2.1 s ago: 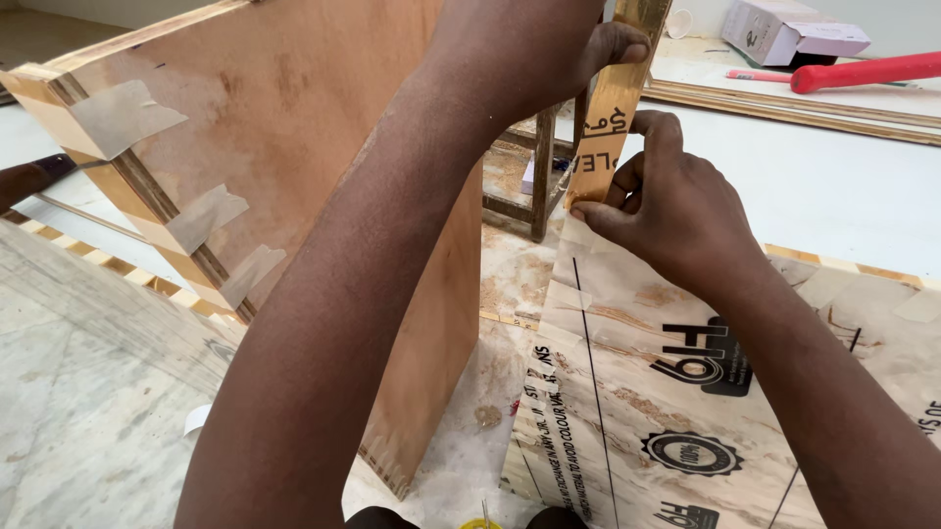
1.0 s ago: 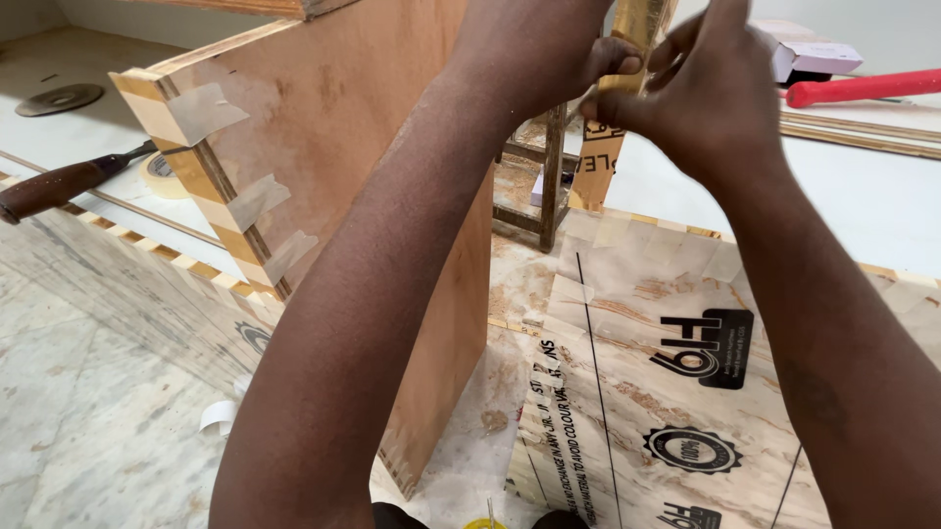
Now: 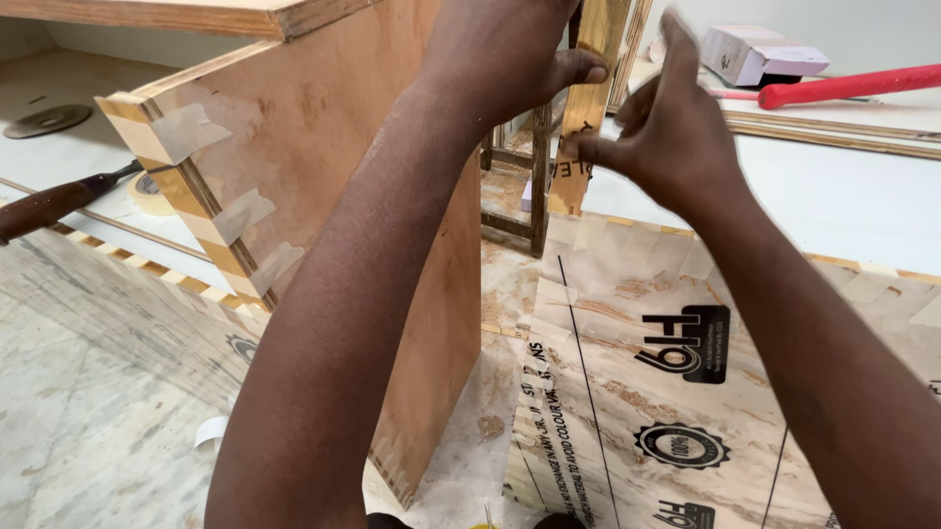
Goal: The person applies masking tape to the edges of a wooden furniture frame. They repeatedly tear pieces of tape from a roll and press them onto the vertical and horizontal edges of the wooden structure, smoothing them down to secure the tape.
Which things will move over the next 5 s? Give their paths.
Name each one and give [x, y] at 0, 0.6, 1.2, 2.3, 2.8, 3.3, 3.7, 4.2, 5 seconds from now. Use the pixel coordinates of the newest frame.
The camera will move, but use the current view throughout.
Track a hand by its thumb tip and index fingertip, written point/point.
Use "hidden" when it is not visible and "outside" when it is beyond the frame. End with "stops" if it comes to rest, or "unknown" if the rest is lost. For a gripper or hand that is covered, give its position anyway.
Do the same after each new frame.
left hand: [601, 73]/[565, 16] outside unknown
right hand: [569, 153]/[677, 17] [560, 187]/[594, 165] [560, 188]/[592, 166] [565, 186]/[594, 163] [561, 223]/[596, 191] [582, 33]/[626, 27] [555, 210]/[615, 142] [577, 41]/[617, 35] [558, 161]/[625, 89]

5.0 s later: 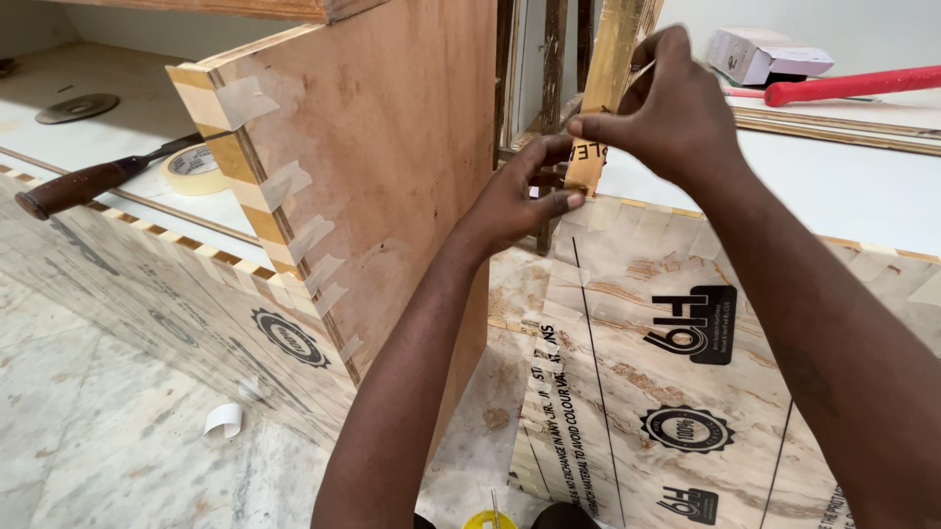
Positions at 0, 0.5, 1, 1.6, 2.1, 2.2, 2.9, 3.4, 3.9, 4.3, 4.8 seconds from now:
left hand: [581, 199]/[571, 140] [572, 164]/[571, 135] outside [608, 1]/outside [579, 169]/[569, 123] [579, 181]/[571, 135] [578, 194]/[574, 143] [557, 188]/[567, 148] [577, 174]/[566, 168] [568, 181]/[563, 171] [572, 131]/[563, 116]
right hand: [576, 138]/[642, 70] [576, 167]/[635, 85] outside outside [585, 160]/[615, 145] [582, 175]/[614, 154] [593, 198]/[618, 155] [588, 193]/[613, 161] [596, 202]/[609, 169] [597, 178]/[609, 165] [588, 179]/[610, 161]

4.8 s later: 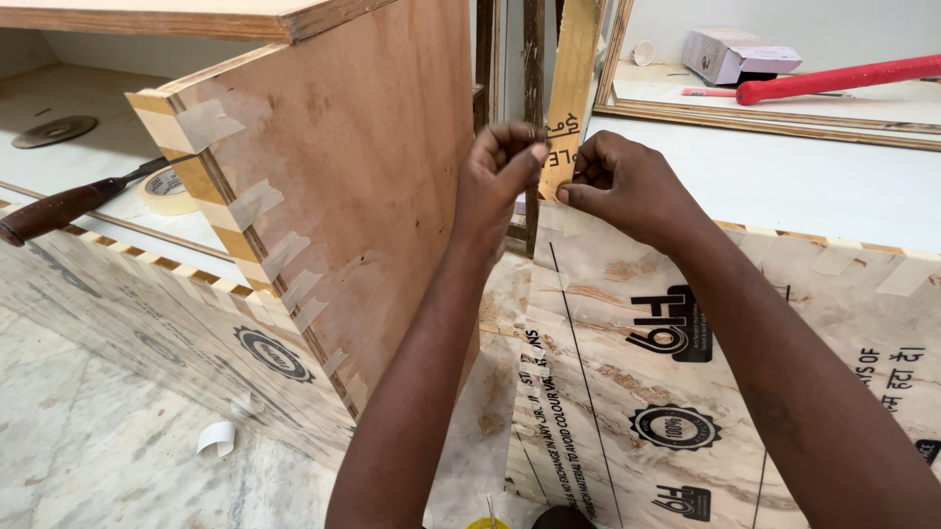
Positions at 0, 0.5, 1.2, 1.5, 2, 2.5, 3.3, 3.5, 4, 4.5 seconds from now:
left hand: [540, 147]/[532, 132] outside/[547, 15] [551, 132]/[532, 96] [539, 178]/[526, 136] [553, 192]/[523, 133] [556, 197]/[530, 130] [559, 186]/[529, 123] [561, 47]/[523, 7] [784, 215]/[783, 100] [690, 147]/[706, 118]
right hand: [559, 192]/[581, 174] outside/[601, 15] [553, 189]/[585, 169] [546, 211]/[573, 173] [546, 156]/[583, 127] [564, 28]/[589, 22] outside outside [584, 13]/[599, 26] [578, 14]/[598, 25]

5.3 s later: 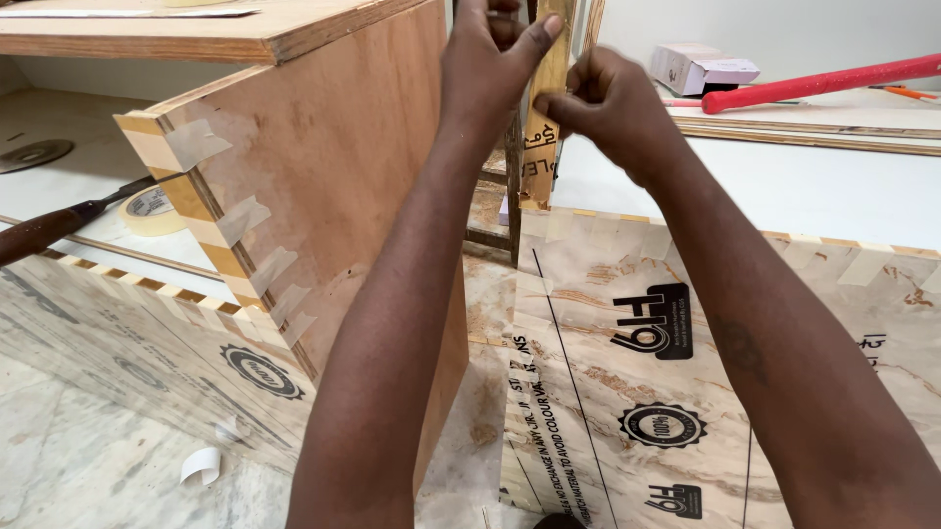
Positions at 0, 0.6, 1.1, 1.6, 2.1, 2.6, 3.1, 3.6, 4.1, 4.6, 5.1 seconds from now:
wood-grain laminate edge strip: [547, 82] [549, 103] [544, 96] [551, 92] [547, 94] [549, 119] [536, 131] [561, 111] stops
left hand: [553, 18]/[514, 14] [540, 183]/[521, 139] [525, 198]/[513, 142] outside/[527, 18] [531, 4]/[525, 34] [531, 173]/[523, 156] [524, 193]/[515, 170] [542, 210]/[535, 161] [892, 197]/[841, 156] [928, 207]/[836, 164] [853, 176]/[820, 181]
right hand: [540, 101]/[568, 96] [535, 214]/[558, 176] [547, 198]/[562, 161] outside/[566, 12] [564, 10]/[566, 38] [541, 197]/[567, 183] [536, 209]/[560, 180] [591, 204]/[589, 169] outside outside [890, 109]/[897, 98]

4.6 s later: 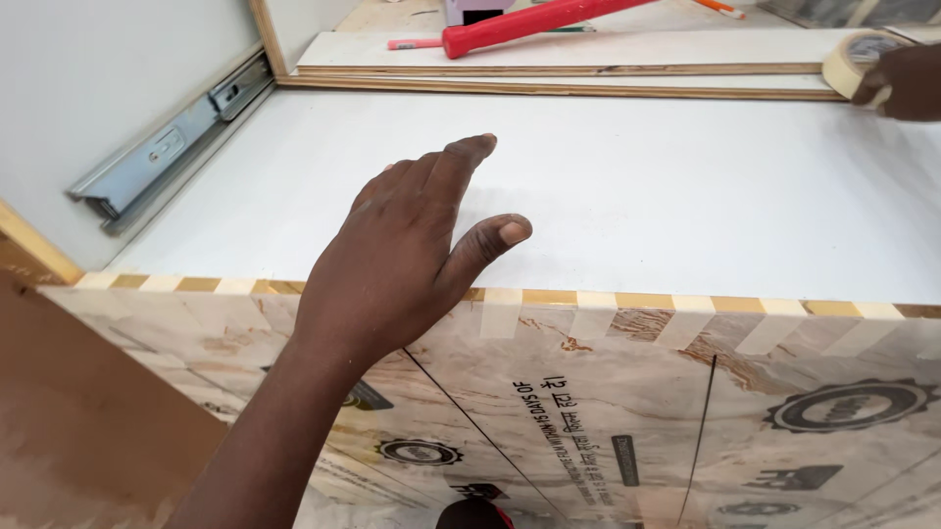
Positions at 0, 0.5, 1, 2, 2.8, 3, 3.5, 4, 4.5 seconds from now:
wood-grain laminate edge strip: [18, 242] [18, 242] [18, 242] outside outside outside outside stops
roll of cream masking tape: [862, 66] outside outside hidden outside outside outside outside hidden
left hand: [529, 226]/[477, 146] [463, 177]/[434, 184] [42, 274]/[41, 320] outside [54, 227]/[50, 224] [76, 251]/[63, 239] [75, 272]/[37, 227] outside [111, 294]/outside
right hand: [866, 116]/[843, 108] [640, 21]/[647, 5] [209, 191]/[192, 140] outside [149, 245]/[159, 174] [149, 257]/[151, 171] [163, 250]/[152, 164] [132, 198]/[144, 109] [39, 242]/[63, 130]

